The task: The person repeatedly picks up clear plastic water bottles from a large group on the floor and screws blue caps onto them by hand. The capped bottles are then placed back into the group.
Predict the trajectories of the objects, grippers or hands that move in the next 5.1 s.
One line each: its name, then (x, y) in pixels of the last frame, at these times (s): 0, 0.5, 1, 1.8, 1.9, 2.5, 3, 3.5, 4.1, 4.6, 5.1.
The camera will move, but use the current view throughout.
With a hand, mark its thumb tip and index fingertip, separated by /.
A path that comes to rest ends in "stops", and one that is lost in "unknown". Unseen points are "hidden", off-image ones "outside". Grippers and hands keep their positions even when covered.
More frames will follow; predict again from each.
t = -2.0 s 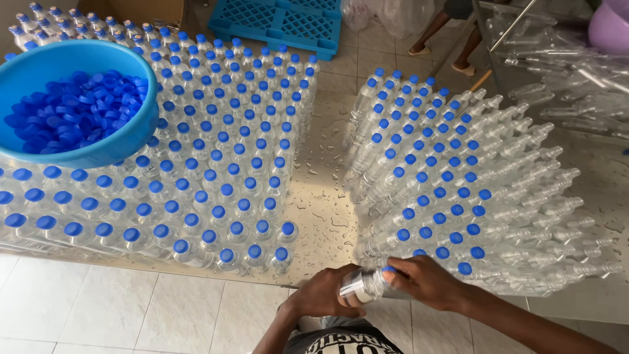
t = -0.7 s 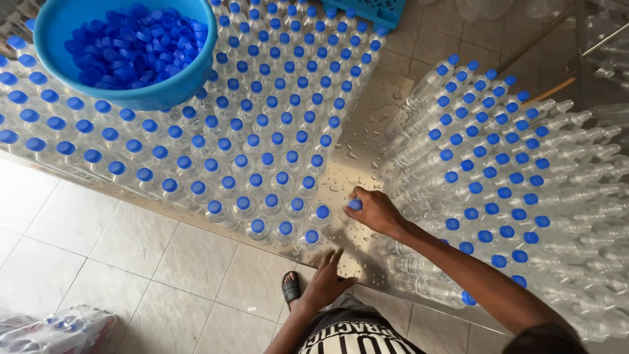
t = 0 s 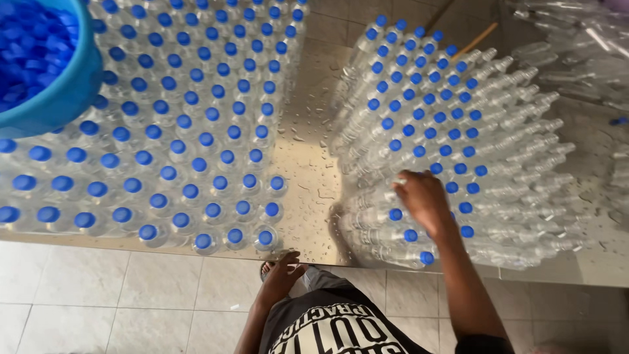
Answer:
clear water bottle with blue cap: (378, 192) (359, 199) (352, 234) (347, 272) (349, 282) (349, 287) (354, 229) (304, 183) (284, 166) stops
clear water bottle with blue cap: hidden hidden hidden hidden hidden hidden hidden hidden (364, 149) (350, 185) (351, 232)
left hand: (305, 265)/(299, 253) (341, 244)/(332, 221) (351, 247)/(344, 201) (349, 297)/(360, 255) (350, 309)/(362, 265) (351, 317)/(368, 298) (358, 231)/(361, 197) (339, 215)/(301, 196) (311, 247)/(301, 234) (355, 242)/(321, 200) (355, 247)/(349, 200)
right hand: (391, 186)/(396, 183) (370, 201)/(374, 189) (376, 233)/(366, 220) (383, 276)/(383, 253) (382, 285)/(386, 262) (390, 280)/(398, 268) (389, 204)/(402, 218) (302, 171)/(310, 165) (362, 145)/(367, 127) (362, 187)/(368, 177) (379, 236)/(371, 217)

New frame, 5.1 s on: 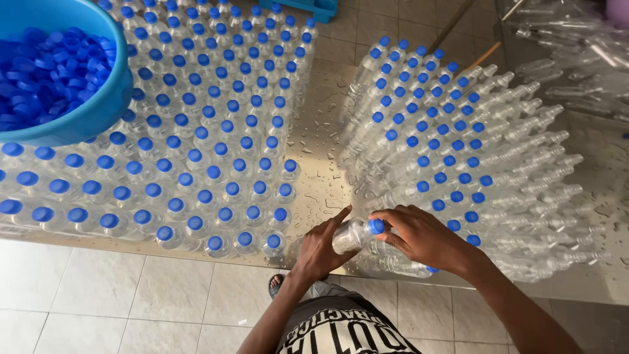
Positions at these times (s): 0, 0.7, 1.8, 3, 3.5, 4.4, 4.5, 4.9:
clear water bottle with blue cap: (352, 236) (349, 258) (372, 288) (355, 291) (373, 222) (291, 156) stops
left hand: (357, 252)/(351, 206) (347, 264)/(358, 232) (365, 310)/(382, 270) (345, 320)/(354, 291) (373, 241)/(360, 193) (333, 276)/(322, 255) (331, 275)/(321, 255) (345, 259)/(340, 242)
right hand: (378, 238)/(371, 220) (386, 250)/(404, 259) (396, 302)/(398, 278) (384, 265)/(395, 294) (381, 210)/(378, 203) (308, 140)/(304, 127) (341, 122)/(345, 114) (357, 138)/(357, 130)

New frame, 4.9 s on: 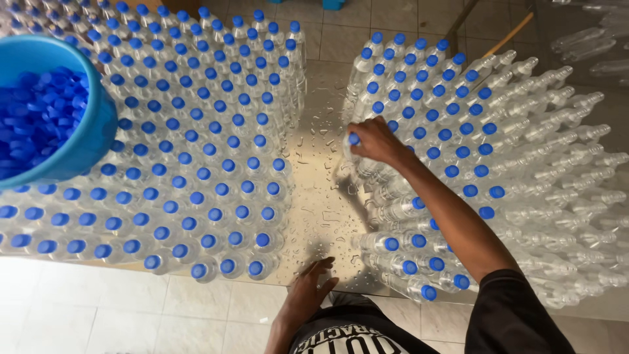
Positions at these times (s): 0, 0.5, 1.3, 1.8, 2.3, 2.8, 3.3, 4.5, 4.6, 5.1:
clear water bottle with blue cap: (347, 159) (338, 228) (337, 241) (338, 240) (348, 229) (380, 249) (398, 277) (335, 220) (335, 217) (304, 153)
left hand: (336, 280)/(333, 260) (357, 261)/(335, 205) (356, 242)/(350, 230) (349, 232)/(346, 229) (368, 236)/(350, 216) (400, 266)/(375, 225) (399, 295)/(395, 255) (341, 229)/(344, 189) (348, 226)/(339, 183) (337, 252)/(324, 216)
right hand: (351, 147)/(350, 139) (344, 224)/(345, 207) (421, 303)/(414, 282) (530, 295)/(539, 286) (539, 308)/(546, 305) (448, 286)/(452, 263) (422, 276)/(427, 256) (370, 192)/(389, 215) (360, 188)/(369, 198) (304, 139)/(313, 139)

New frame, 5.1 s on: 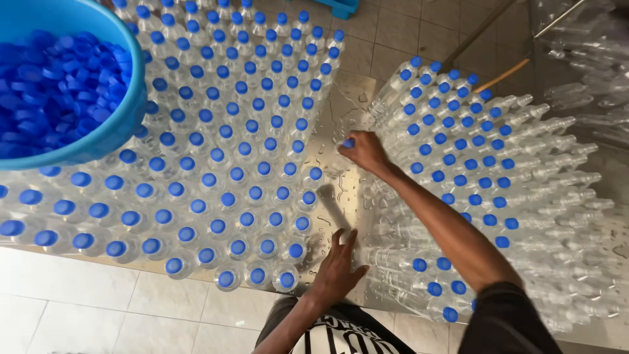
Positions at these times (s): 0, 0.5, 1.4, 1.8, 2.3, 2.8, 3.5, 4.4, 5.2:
clear water bottle with blue cap: (336, 163) (317, 158) stops
clear water bottle with blue cap: hidden hidden (389, 179) (396, 226) (407, 314) (359, 279) (357, 270) (369, 279) (365, 279)
blue bottle cap: hidden hidden (414, 168) (421, 217) (462, 303) outside hidden (479, 349) (438, 325)
uncapped clear water bottle: hidden hidden hidden hidden hidden hidden (482, 300) (445, 329) (403, 315)
left hand: (367, 267)/(356, 230) (370, 261)/(366, 237) (391, 232)/(363, 188) (407, 244)/(387, 205) (387, 350)/(413, 308) (375, 303)/(364, 260) (377, 280)/(354, 252) (384, 294)/(372, 257) (381, 295)/(371, 258)
right hand: (337, 148)/(346, 149) (329, 155)/(331, 144) (405, 181)/(407, 165) (412, 229)/(415, 211) (470, 316)/(459, 321) outside (464, 297)/(499, 304) (428, 348)/(460, 322) (395, 336)/(417, 304)

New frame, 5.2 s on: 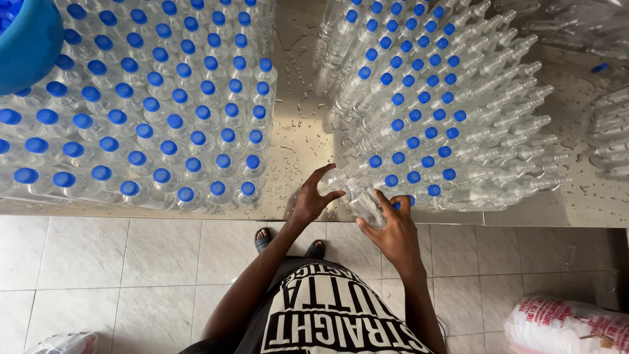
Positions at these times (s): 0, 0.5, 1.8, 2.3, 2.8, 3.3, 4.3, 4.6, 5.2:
clear water bottle with blue cap: (329, 184) (330, 183) (313, 177) (316, 178) (322, 174) (323, 172) (320, 178) (323, 179) (336, 180)
blue bottle cap: (396, 206) (397, 204) (440, 222) (425, 220) (337, 174) (332, 168) (329, 174) (331, 179) (356, 174)
uncapped clear water bottle: (366, 206) (367, 204) (442, 199) (442, 199) hidden hidden hidden hidden hidden
left hand: (345, 195)/(333, 165) (346, 194)/(333, 163) (340, 187)/(316, 168) (331, 190)/(317, 165) (320, 172)/(322, 154) (318, 155)/(327, 150) (330, 181)/(318, 145) (339, 186)/(326, 152) (341, 191)/(338, 158)
right hand: (359, 223)/(377, 193) (358, 220)/(378, 190) (439, 217)/(452, 212) (436, 217)/(427, 204) (324, 169)/(332, 158) (324, 159)/(329, 153) (336, 160)/(328, 153) (342, 187)/(337, 193) (354, 161)/(369, 168)

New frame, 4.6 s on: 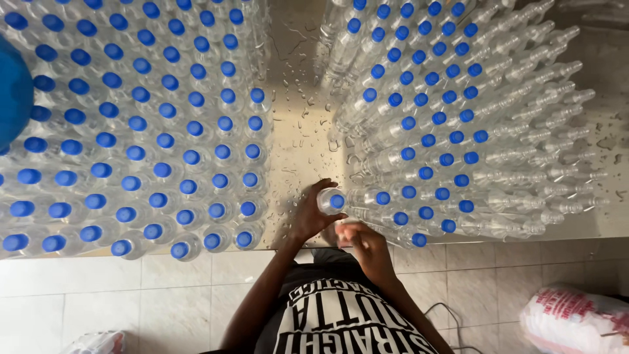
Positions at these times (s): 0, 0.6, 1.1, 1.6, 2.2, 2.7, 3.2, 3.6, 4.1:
clear water bottle with blue cap: (328, 202) (342, 209) (358, 219) (370, 236) (376, 246) (341, 186) (293, 86) (270, 77) (268, 76)
blue bottle cap: (337, 202) (362, 206) (386, 205) (416, 215) hidden hidden (301, 58) (271, 62) (267, 64)
left hand: (344, 216)/(330, 178) (346, 227)/(343, 191) (367, 249)/(374, 213) (380, 251)/(405, 241) (375, 260)/(401, 253) (363, 187)/(343, 148) (323, 224)/(294, 174) (321, 226)/(305, 184) (317, 235)/(309, 198)
right hand: (346, 232)/(341, 234) (358, 204)/(375, 208) (389, 224)/(392, 202) (431, 214)/(424, 200) (422, 216)/(427, 210) (365, 142)/(370, 144) (281, 63)/(287, 59) (250, 61)/(259, 49) (343, 29)/(356, 5)

